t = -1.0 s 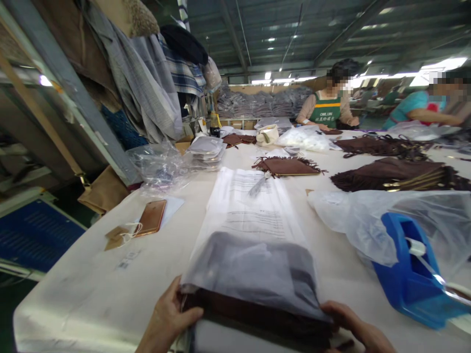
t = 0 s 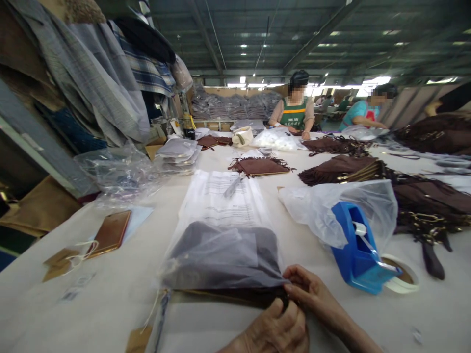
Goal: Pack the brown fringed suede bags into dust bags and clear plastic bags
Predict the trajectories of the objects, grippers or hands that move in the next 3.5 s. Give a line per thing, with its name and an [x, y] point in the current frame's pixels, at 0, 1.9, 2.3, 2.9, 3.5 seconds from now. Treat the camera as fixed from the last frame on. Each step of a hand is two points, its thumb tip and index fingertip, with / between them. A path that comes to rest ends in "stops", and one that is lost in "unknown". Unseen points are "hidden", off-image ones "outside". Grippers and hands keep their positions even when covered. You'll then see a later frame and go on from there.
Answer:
dark brown suede bag: [224, 263] [225, 252] [230, 256] [230, 248] [232, 243]
clear plastic bag: [223, 257] [229, 257] [230, 258] [231, 252] [229, 250]
left hand: [304, 334]/[306, 327] [266, 287]/[267, 262] [145, 306]/[150, 298] [155, 283]/[163, 290] [158, 274]/[159, 290]

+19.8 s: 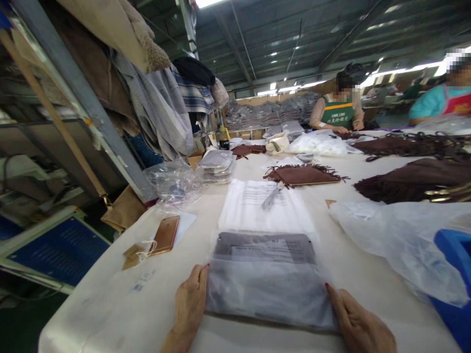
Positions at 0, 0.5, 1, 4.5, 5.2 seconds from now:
left hand: [202, 269]/[205, 276] [198, 279]/[201, 286] [197, 280]/[201, 285] [257, 283]/[256, 255] [259, 286]/[256, 255]

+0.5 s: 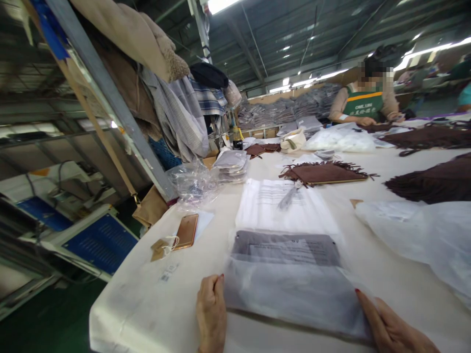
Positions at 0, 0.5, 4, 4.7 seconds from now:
left hand: [222, 276]/[224, 283] [220, 277]/[223, 282] [279, 285]/[277, 257] [281, 288]/[278, 257]

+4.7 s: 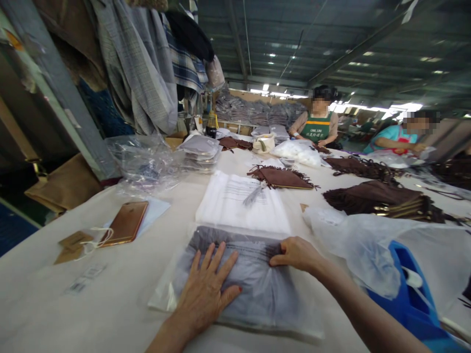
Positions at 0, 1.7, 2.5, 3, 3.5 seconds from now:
dark brown suede bag: [237, 275] hidden [246, 282] [237, 273] [232, 277]
clear plastic bag: [237, 281] hidden [249, 287] [236, 278] [233, 281]
piece of clear tape: [272, 262] [275, 274] [275, 274] hidden hidden
piece of clear tape: hidden outside [277, 285] [201, 262] [204, 257]
right hand: [275, 259]/[286, 260] outside unknown

